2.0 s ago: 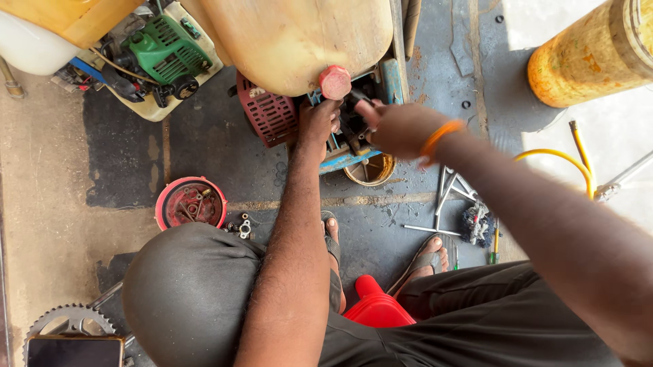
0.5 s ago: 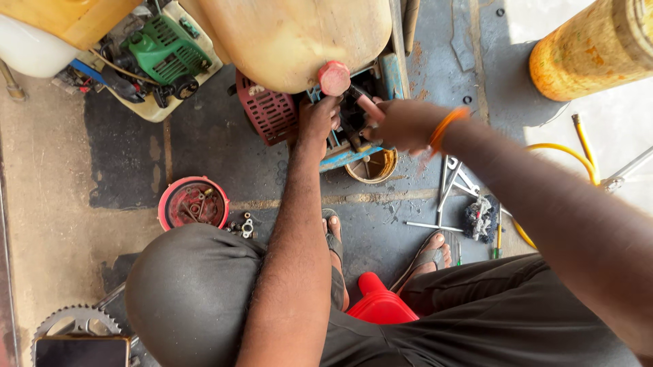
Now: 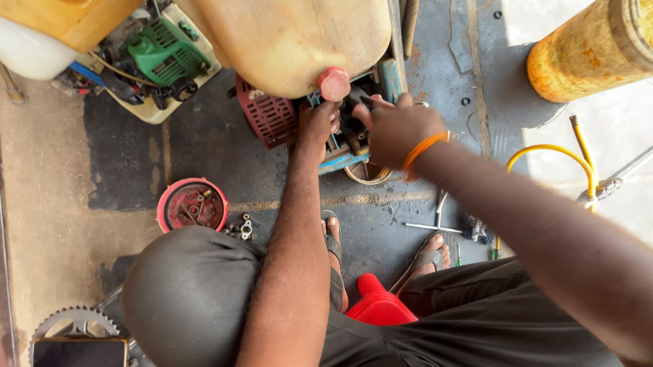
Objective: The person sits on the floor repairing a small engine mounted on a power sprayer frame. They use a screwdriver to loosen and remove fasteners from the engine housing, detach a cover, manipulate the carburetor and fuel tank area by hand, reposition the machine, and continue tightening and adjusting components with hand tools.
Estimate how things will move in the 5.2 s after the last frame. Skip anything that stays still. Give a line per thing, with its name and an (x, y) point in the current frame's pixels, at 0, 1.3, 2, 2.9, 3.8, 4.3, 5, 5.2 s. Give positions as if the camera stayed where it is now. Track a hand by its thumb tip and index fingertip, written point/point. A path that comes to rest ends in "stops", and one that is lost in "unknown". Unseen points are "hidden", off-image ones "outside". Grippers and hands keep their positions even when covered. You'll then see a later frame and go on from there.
pink-handled pliers: (369, 105) (368, 105) (366, 110) (361, 110) (503, 174) (577, 169) (541, 161) (533, 157)
left hand: (339, 95)/(334, 96) (337, 93)/(333, 94) (337, 93)/(334, 98) (338, 94)/(335, 99) (334, 88)/(320, 97) (328, 86)/(321, 99) (320, 72)/(311, 88) (319, 70)/(312, 85)
right hand: (370, 143)/(359, 110) (373, 141)/(366, 119) (371, 145)/(356, 111) (367, 152)/(360, 115) (504, 207)/(489, 177) (572, 203)/(571, 197) (533, 194)/(538, 187) (531, 191)/(521, 173)

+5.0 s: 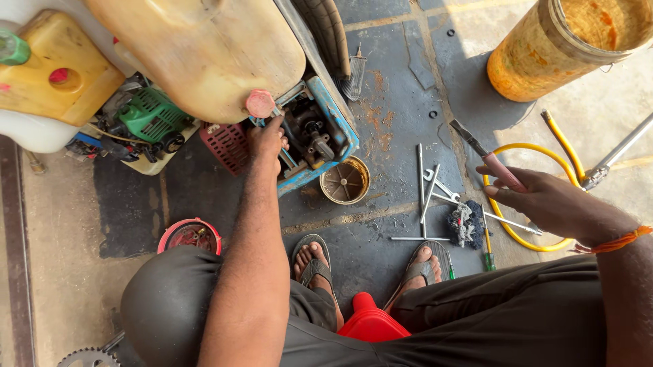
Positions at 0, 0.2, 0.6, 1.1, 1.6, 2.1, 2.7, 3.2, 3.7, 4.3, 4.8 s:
pink-handled pliers: (490, 160) (484, 157) (378, 160) (313, 132) (303, 126) (304, 125) (311, 129) (311, 131) (326, 128) (313, 131) (326, 130)
left hand: (284, 111)/(279, 125) (282, 109)/(279, 122) (290, 117)/(285, 123) (293, 119)/(290, 127) (295, 119)/(293, 130) (295, 120)/(292, 130) (296, 121)/(293, 126) (295, 120)/(292, 128) (296, 121)/(292, 127) (295, 116)/(292, 125) (290, 110)/(293, 119)
right hand: (486, 192)/(496, 185) (485, 189)/(480, 174) (392, 177)/(387, 184) (324, 140)/(315, 146) (314, 114)/(307, 141) (314, 111)/(309, 142) (330, 152)/(323, 135) (306, 140)/(308, 151) (326, 138)/(326, 138) (318, 116)/(315, 141) (333, 155)/(347, 149)

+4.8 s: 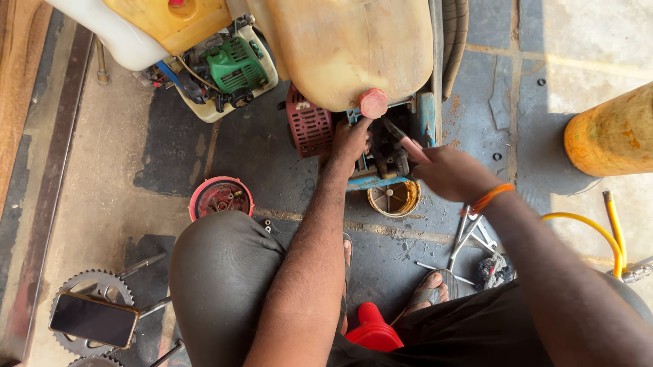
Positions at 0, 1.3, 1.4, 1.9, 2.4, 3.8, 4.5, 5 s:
pink-handled pliers: (408, 145) (515, 310) (496, 309) (485, 308) (475, 308) (437, 191) (380, 166) (380, 170)
left hand: (374, 111)/(371, 120) (357, 111)/(349, 122) (357, 112)/(356, 116) (366, 122)/(357, 120) (375, 123)/(368, 127) (369, 123)/(353, 118) (367, 126)/(354, 123) (367, 124)/(353, 127)
right hand: (409, 173)/(420, 170) (494, 318)/(506, 308) (481, 328)/(497, 309) (504, 321)/(519, 307) (489, 309)/(498, 297) (444, 207)/(429, 207) (397, 170)/(377, 155) (381, 153)/(370, 164)

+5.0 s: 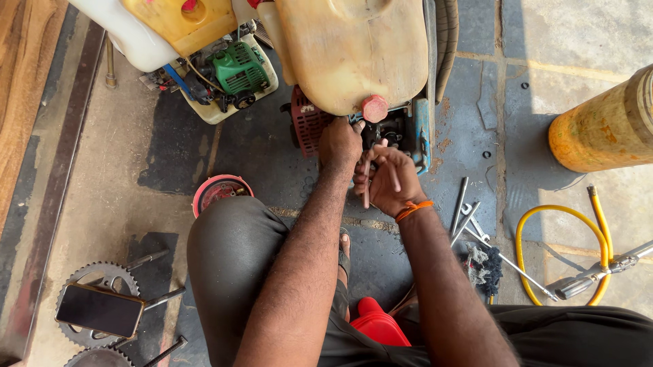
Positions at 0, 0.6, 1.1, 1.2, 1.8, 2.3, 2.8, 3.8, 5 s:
pink-handled pliers: (375, 159) (374, 180) (399, 250) (397, 257) (375, 253) stops
power sprayer with yellowed tank and blue frame: (357, 73) (357, 73) (357, 73) (357, 73) (357, 73) (357, 73) (347, 58) (359, 77) (375, 91)
left hand: (363, 121)/(349, 125) (364, 122)/(351, 127) (363, 114)/(346, 108) (368, 114)/(348, 117) (372, 117)/(364, 137) (368, 116)/(363, 127) (353, 114)/(366, 121) (358, 131)/(365, 147) (373, 161)/(375, 163)
right hand: (376, 146)/(366, 156) (360, 184)/(364, 186) (398, 262)/(397, 259) (388, 276)/(391, 260) (376, 225)/(377, 217) (379, 152)/(386, 130) (367, 152)/(372, 143) (369, 189)/(372, 175) (423, 207)/(426, 200)

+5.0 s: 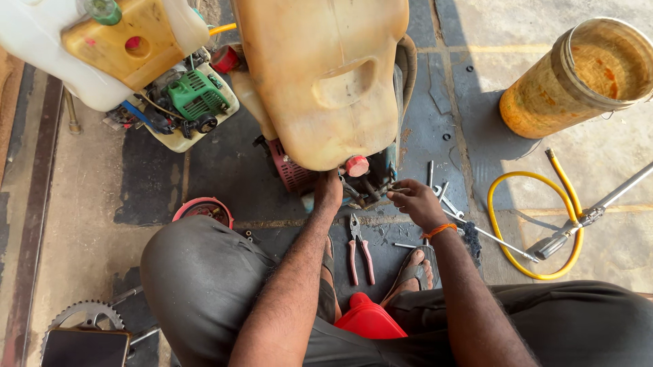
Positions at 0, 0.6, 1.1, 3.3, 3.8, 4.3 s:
power sprayer with yellowed tank and blue frame: (326, 94) (343, 92) (350, 79) hidden hidden (336, 103)
small round stained strainer cup: hidden hidden hidden (364, 194) (456, 150) (469, 149)
left hand: (335, 158)/(340, 161) (315, 184)/(319, 175) (167, 218)/(174, 225) unknown
right hand: (389, 192)/(392, 186) (360, 198)/(368, 201) (387, 211)/(388, 215) (367, 219)/(374, 196) (444, 173)/(458, 161) (340, 138)/(394, 80)

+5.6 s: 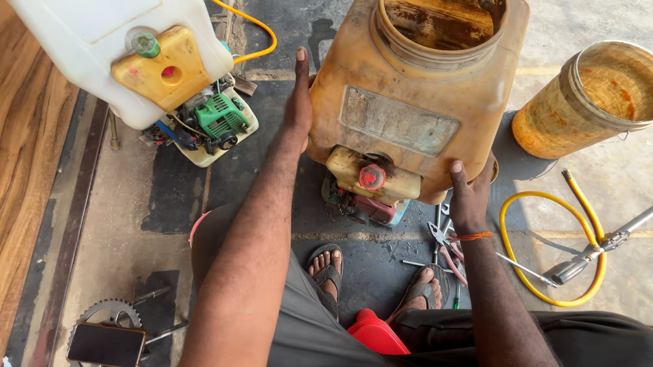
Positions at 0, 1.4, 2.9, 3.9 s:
power sprayer with yellowed tank and blue frame: (403, 117) (408, 100) (416, 140) (410, 145)
left hand: (298, 58)/(329, 75) (339, 59)/(304, 72) (364, 250)/(352, 214) (372, 253)/(353, 213)
right hand: (456, 162)/(475, 141) (338, 235)/(343, 223) (388, 226)/(379, 210) (380, 251)/(369, 208)

